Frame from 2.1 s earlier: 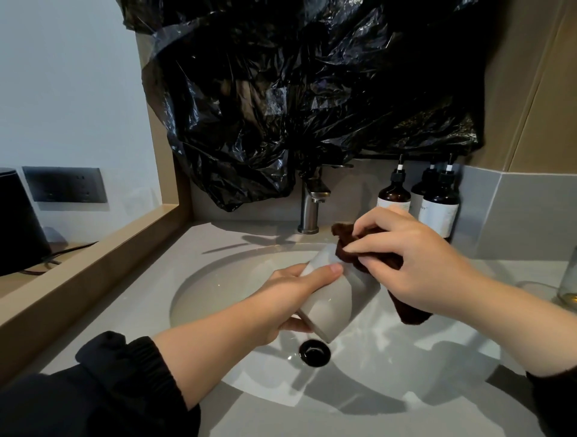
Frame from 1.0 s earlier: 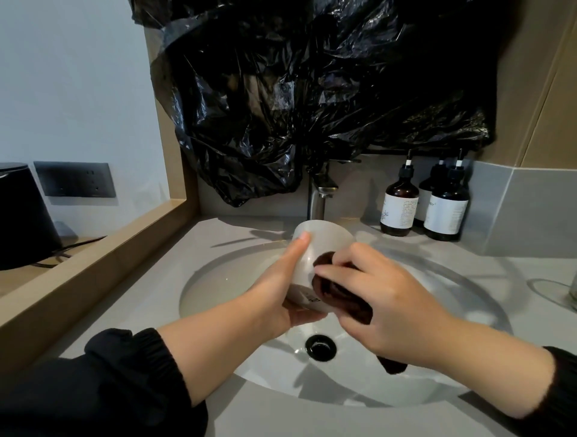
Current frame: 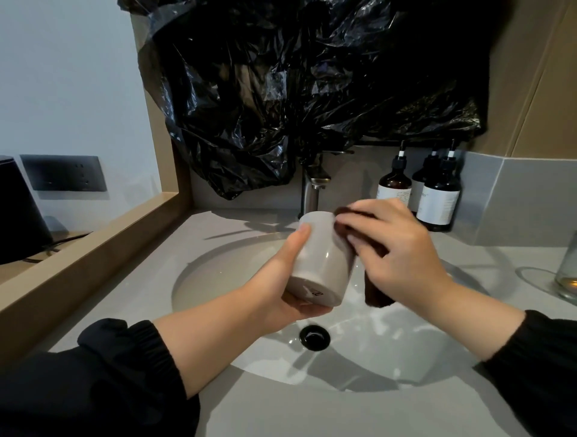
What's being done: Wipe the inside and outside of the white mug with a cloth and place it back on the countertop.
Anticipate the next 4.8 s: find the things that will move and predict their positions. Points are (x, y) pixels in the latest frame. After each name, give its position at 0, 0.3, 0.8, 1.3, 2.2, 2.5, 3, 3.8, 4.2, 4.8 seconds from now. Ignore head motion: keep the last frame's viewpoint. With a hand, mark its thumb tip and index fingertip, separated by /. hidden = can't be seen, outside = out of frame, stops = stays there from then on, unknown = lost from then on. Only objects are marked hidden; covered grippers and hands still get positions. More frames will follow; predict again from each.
white ceramic mug: (322, 259) (323, 252) (352, 274) (361, 299) (340, 269) (330, 264) (328, 259) (334, 261) (342, 285) (341, 273)
brown cloth: (371, 270) (401, 264) (434, 272) (423, 282) (376, 260) (353, 273) (363, 280) (400, 269) (428, 291) (405, 250)
left hand: (314, 227)/(326, 256) (308, 221)/(328, 256) (339, 236)/(352, 298) (375, 272)/(365, 284) (329, 222)/(338, 256) (318, 221)/(338, 255) (315, 220)/(338, 257) (319, 220)/(337, 256) (338, 239)/(350, 276) (345, 256)/(342, 262)
right hand: (350, 229)/(339, 217) (359, 242)/(345, 215) (388, 269)/(383, 264) (378, 277)/(381, 270) (352, 227)/(341, 219) (349, 257)/(328, 254) (354, 251)/(328, 248) (363, 233)/(351, 220) (367, 279)/(373, 273) (392, 203)/(387, 216)

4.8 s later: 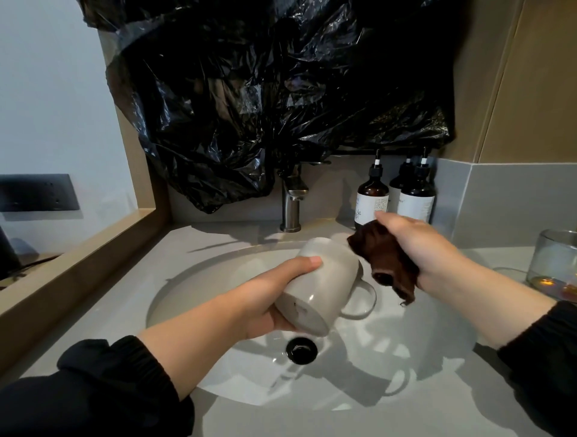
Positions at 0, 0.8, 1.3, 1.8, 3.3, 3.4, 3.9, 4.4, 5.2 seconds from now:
white ceramic mug: (320, 286) (298, 265) (303, 253) (298, 250) (287, 249) (280, 246) (306, 253) (305, 247) (306, 261)
brown cloth: (383, 259) (334, 288) (378, 269) (360, 287) (373, 280) (378, 282) (389, 293) (387, 275) (391, 298)
left hand: (323, 269)/(322, 274) (298, 239)/(307, 252) (293, 237)/(298, 243) (294, 232)/(302, 243) (274, 228)/(279, 241) (269, 224)/(272, 239) (298, 233)/(303, 243) (295, 226)/(299, 237) (291, 236)/(319, 254)
right hand: (368, 212)/(364, 225) (320, 263)/(315, 257) (361, 229)/(347, 221) (338, 247)/(328, 240) (345, 249)/(335, 241) (350, 256)/(337, 248) (359, 273)/(332, 259) (350, 239)/(342, 251) (338, 269)/(324, 248)

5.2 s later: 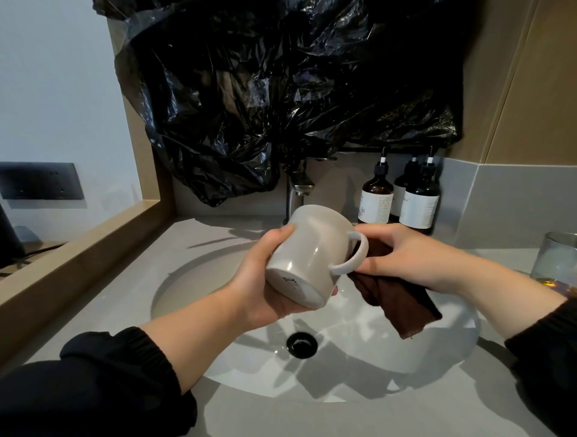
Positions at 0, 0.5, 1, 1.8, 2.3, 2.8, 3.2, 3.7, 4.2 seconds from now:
white ceramic mug: (311, 256) (325, 278) (353, 306) (329, 293) (321, 288) (317, 294) (321, 287) (318, 254) (337, 261)
brown cloth: (395, 294) (395, 305) (402, 315) (396, 269) (376, 291) (371, 291) (355, 289) (388, 324) (390, 321)
left hand: (297, 230)/(324, 249) (298, 253)/(306, 251) (324, 303)/(324, 316) (311, 270)/(300, 285) (308, 265)/(297, 279) (307, 264)/(295, 279) (302, 261)/(291, 274) (285, 243)/(279, 258) (298, 250)/(299, 243)
right hand: (343, 265)/(329, 243) (343, 280)/(348, 277) (350, 291)/(357, 286) (370, 250)/(370, 237) (338, 270)/(329, 262) (335, 268)/(320, 259) (331, 264)/(322, 252) (333, 294)/(333, 249) (365, 263)/(366, 270)

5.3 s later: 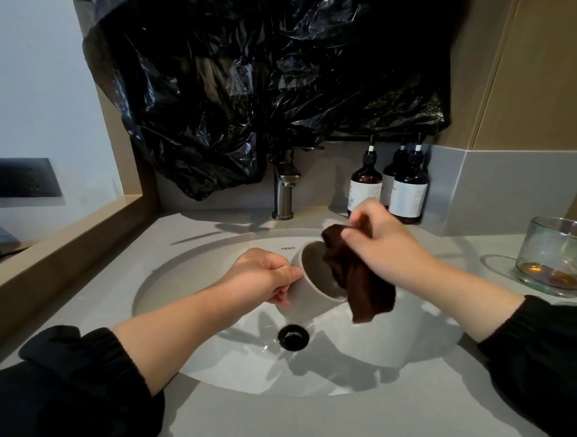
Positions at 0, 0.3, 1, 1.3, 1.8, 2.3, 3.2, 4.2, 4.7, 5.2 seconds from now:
white ceramic mug: (315, 281) (306, 270) (320, 294) (314, 283) (308, 272) (316, 290) (317, 276) (310, 262) (316, 265) (315, 273)
brown cloth: (361, 274) (336, 287) (341, 296) (349, 287) (354, 232) (334, 287) (332, 269) (338, 260) (341, 267) (340, 277)
left hand: (297, 267)/(282, 289) (293, 261)/(280, 283) (308, 276)/(294, 295) (302, 273)/(293, 292) (284, 260)/(275, 281) (305, 278)/(297, 298) (298, 263)/(286, 287) (294, 258)/(284, 278) (306, 271)/(285, 290) (305, 270)/(290, 291)
right hand: (339, 228)/(347, 225) (323, 323)/(295, 260) (317, 300)/(305, 293) (332, 279)/(314, 270) (361, 225)/(344, 202) (346, 303)/(328, 314) (380, 270)/(341, 264) (340, 256)/(319, 243) (333, 256)/(319, 253) (326, 273)/(308, 258)

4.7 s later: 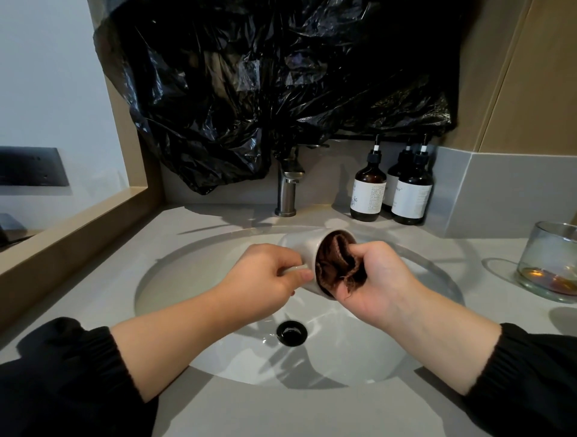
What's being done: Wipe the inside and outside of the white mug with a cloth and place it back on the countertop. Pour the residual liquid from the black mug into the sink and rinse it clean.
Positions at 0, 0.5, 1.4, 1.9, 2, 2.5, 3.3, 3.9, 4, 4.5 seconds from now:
white ceramic mug: (316, 261) (315, 269) (303, 262) (303, 262) (306, 263) (342, 249) (515, 264) (522, 258) stops
brown cloth: (341, 264) (339, 275) (345, 239) (361, 210) (323, 230) (437, 190) outside outside outside outside
left hand: (306, 267)/(284, 284) (304, 266)/(290, 286) (287, 249)/(274, 272) (274, 232)/(266, 250) (275, 233)/(266, 250) (322, 221)/(320, 239) (484, 241)/(490, 262) outside outside outside
right hand: (333, 254)/(320, 250) (326, 270)/(308, 255) (373, 240)/(323, 238) (386, 227)/(352, 195) (354, 254)/(318, 222) (420, 192)/(418, 164) outside outside outside outside

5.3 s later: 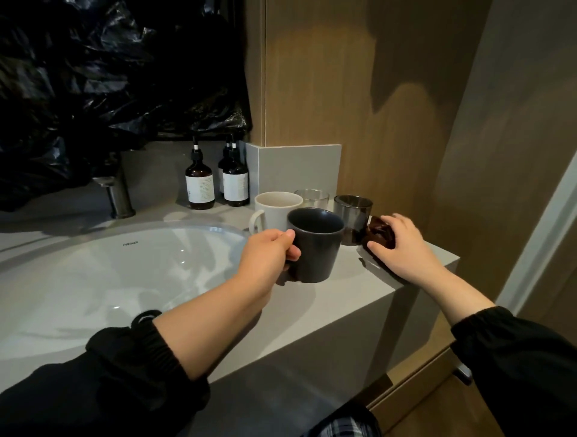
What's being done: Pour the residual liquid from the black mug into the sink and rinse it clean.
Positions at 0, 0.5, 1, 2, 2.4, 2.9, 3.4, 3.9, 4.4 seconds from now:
brown cloth: (380, 238) (368, 242) hidden hidden hidden hidden hidden hidden hidden
black ceramic mug: (315, 245) (203, 232) (148, 246) (143, 235) (153, 256) (106, 257) (104, 253) (94, 254) (93, 254)
left hand: (286, 230)/(297, 252) (160, 222)/(161, 238) (106, 248)/(104, 255) (98, 259)/(92, 270) (111, 264)/(108, 275) (76, 244)/(77, 251) (71, 237)/(68, 246) (60, 237)/(59, 246) (59, 238)/(58, 246)
right hand: (367, 241)/(379, 216) (243, 202)/(235, 215) (149, 214)/(133, 238) (138, 243)/(134, 209) (144, 229)/(141, 251) (163, 214)/(171, 225) (133, 150)/(131, 145) (139, 145)/(131, 141) (138, 143)/(131, 142)

